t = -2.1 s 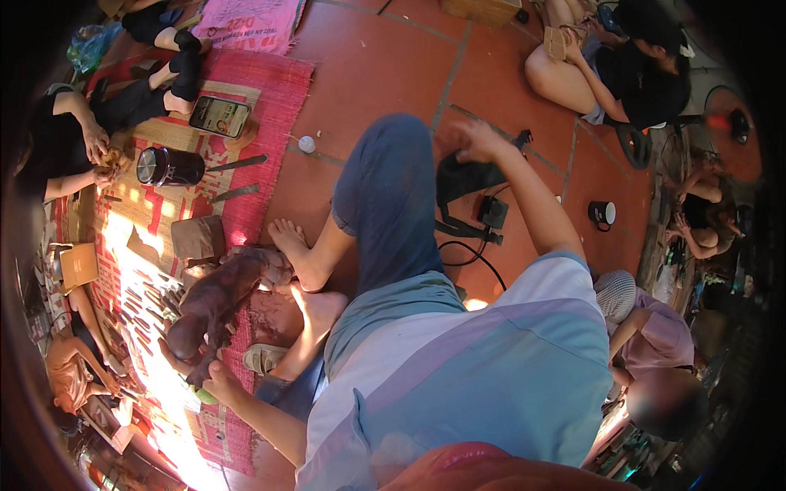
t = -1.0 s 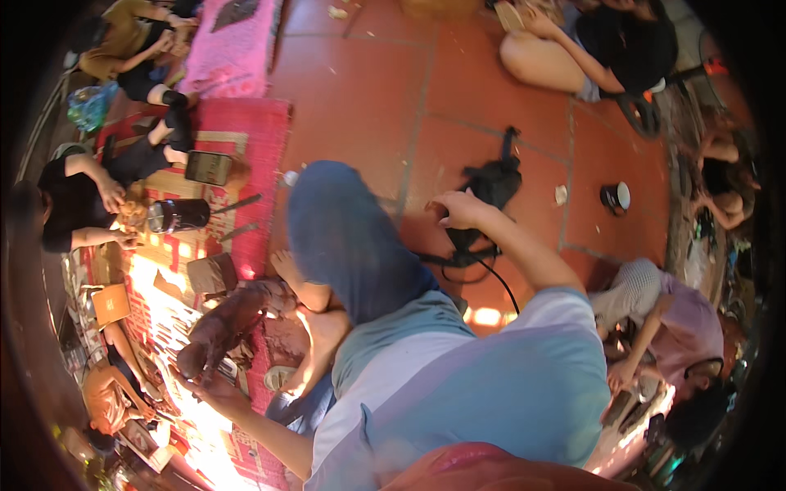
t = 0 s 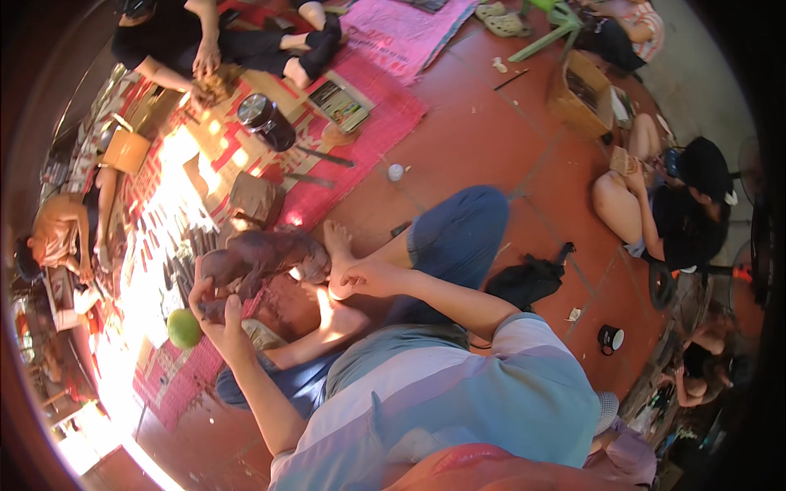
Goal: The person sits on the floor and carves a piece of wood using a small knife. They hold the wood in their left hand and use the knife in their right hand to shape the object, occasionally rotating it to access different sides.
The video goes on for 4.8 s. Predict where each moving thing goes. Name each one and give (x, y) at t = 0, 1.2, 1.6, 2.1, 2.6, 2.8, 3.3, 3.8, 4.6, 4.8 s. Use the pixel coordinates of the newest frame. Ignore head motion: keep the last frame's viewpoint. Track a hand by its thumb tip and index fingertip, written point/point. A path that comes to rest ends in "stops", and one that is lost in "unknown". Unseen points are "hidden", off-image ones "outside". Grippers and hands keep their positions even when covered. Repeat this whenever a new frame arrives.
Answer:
beige slide sandal: (258, 334) (258, 334) (258, 334) (258, 334) (266, 339) (272, 341) (261, 361) (254, 364) stops
brown dusty cloth: hidden (231, 265) (231, 265) (231, 265) (231, 265) (231, 265) (231, 265) (231, 265) (249, 253) (263, 251)
left hand: (234, 297)/(208, 280) (252, 402)/(233, 404) (288, 406)/(288, 392) (329, 382)/(329, 368) (274, 340)/(259, 328) (264, 352)/(253, 338) (269, 367)/(251, 365) (239, 305)/(222, 301) (237, 290)/(239, 291) (258, 294)/(258, 293)
right hand: (353, 290)/(343, 283) (365, 236)/(375, 235) (377, 268)/(386, 265) (366, 281)/(376, 276) (392, 282)/(401, 277) (393, 285)/(404, 280) (393, 276)/(405, 271) (380, 279)/(397, 277) (384, 285)/(403, 285) (384, 285)/(403, 286)

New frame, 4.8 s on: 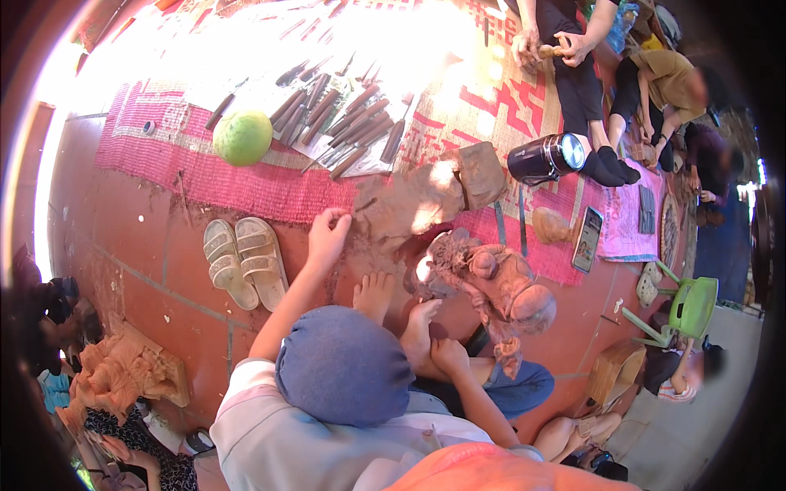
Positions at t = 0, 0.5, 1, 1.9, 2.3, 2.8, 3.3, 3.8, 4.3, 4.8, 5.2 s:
left hand: (344, 218)/(342, 214) (354, 240)/(347, 230) (320, 182)/(307, 162) (249, 148)/(249, 125) (284, 146)/(277, 138) (385, 257)/(362, 283) (441, 281)/(415, 297) (458, 288)/(435, 296) (452, 287)/(432, 291) (426, 276)/(411, 279) (383, 248)/(375, 255)
right hand: (432, 338)/(438, 350) (433, 338)/(437, 348) (435, 335)/(440, 345) (428, 332)/(431, 341) (483, 364)/(475, 360) (499, 440)/(497, 436) (381, 418)/(381, 416) (351, 399)/(351, 398) (344, 402)/(345, 400) (340, 417)/(337, 413) (461, 440)/(455, 438)

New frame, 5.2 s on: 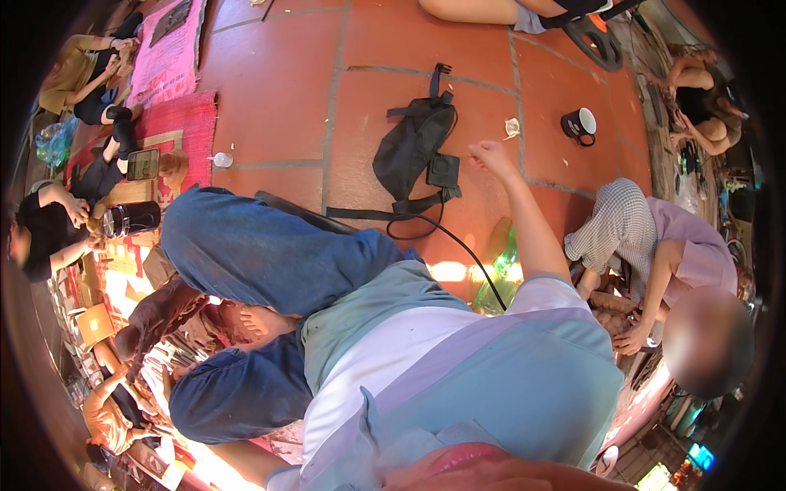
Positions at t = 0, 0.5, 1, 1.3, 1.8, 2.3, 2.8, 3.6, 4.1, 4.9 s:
flat steel carving knife: (184, 225) (184, 225) (184, 225) (184, 225) (184, 225) (194, 213) (188, 213) (165, 213) (156, 252) (183, 219)
left hand: (182, 370)/(190, 370) (180, 393)/(201, 401) (192, 399)/(202, 384) (284, 404)/(287, 387) (228, 444)/(220, 443) (251, 445)/(232, 444) (239, 440)/(222, 438) (188, 416)/(201, 395) (208, 422)/(222, 412) (134, 343)/(126, 345)
right hand: (465, 154)/(464, 160) (356, 172)/(355, 177) (198, 184)/(199, 189) (232, 225)/(234, 225) (207, 210)/(204, 205) (216, 193)/(213, 188) (218, 205)/(219, 205) (184, 144)/(178, 150) (171, 197)/(163, 200) (213, 191)/(202, 184)

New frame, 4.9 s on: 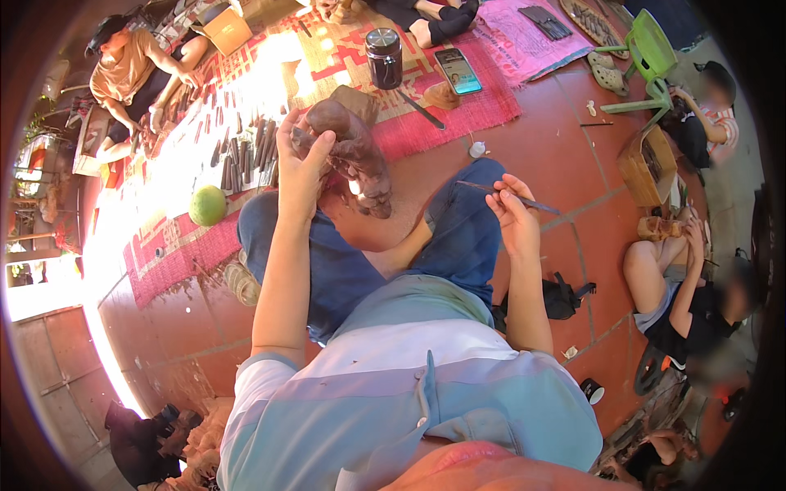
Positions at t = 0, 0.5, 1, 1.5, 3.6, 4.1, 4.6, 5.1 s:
dark carved wooden statue: (350, 153) (340, 153) (323, 130) (351, 190) (334, 170) (335, 166) (336, 155) (339, 154)
flat steel carving knife: (510, 196) (470, 168) (450, 82) (324, 50) (319, 82) stops
left hand: (332, 132)/(301, 108) (345, 141)/(329, 108) (340, 154)/(306, 120) (293, 311)/(266, 312) unknown
right hand: (504, 191)/(504, 177) (480, 163)/(468, 159) (445, 71)/(429, 59) (296, 50)/(284, 43) (330, 72)/(321, 67) (335, 77)/(324, 74) (323, 89)/(312, 88) (320, 87)/(310, 85)

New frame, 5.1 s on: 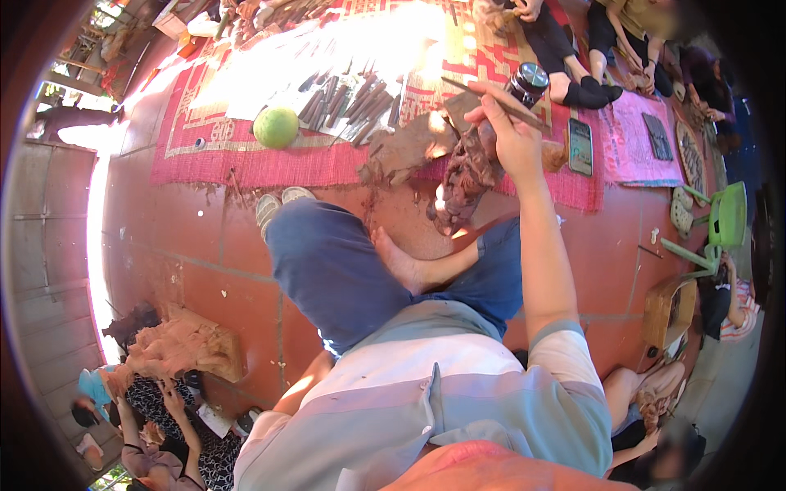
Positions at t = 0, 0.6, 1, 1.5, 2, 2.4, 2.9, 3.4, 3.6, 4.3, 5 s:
dark carved wooden statue: (469, 174) (479, 182) (502, 180) (495, 176) (519, 197) (515, 201) (512, 200) (508, 200) (510, 200) (511, 204) (510, 197)
flat steel carving knife: (497, 104) (506, 109) (577, 158) (567, 263) (575, 270) (581, 264) (574, 269) (559, 252) (582, 235) (573, 229) (554, 262)
right hand: (487, 99)/(473, 88) (492, 102)/(481, 92) (579, 153)/(570, 132) (556, 244)/(558, 226) (560, 251)/(567, 240) (570, 246)/(568, 237) (549, 248)/(552, 240) (518, 223)/(521, 219) (534, 215)/(538, 213) (524, 210)/(530, 210) (515, 226)/(520, 225)

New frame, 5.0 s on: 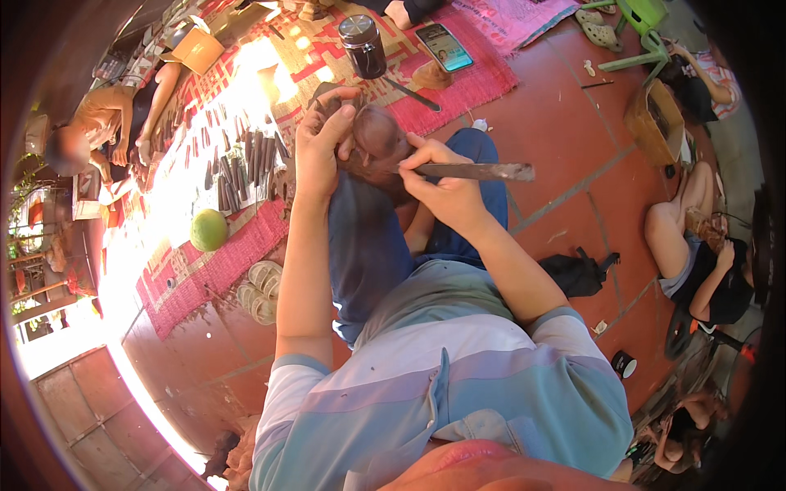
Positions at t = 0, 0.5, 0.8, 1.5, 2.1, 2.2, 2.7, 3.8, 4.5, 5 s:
flat steel carving knife: (473, 171) (469, 116) (466, 114) (467, 129) (492, 120) (483, 118) (466, 135) (463, 131) (475, 104) (473, 141)
right hand: (407, 169)/(410, 164) (414, 145)/(416, 143) (412, 149)/(415, 144) (410, 155)/(416, 153) (419, 144)/(422, 140) (423, 144)/(427, 142) (414, 148)/(420, 147) (409, 154)/(414, 151) (419, 138)/(425, 136) (412, 155)/(418, 153)

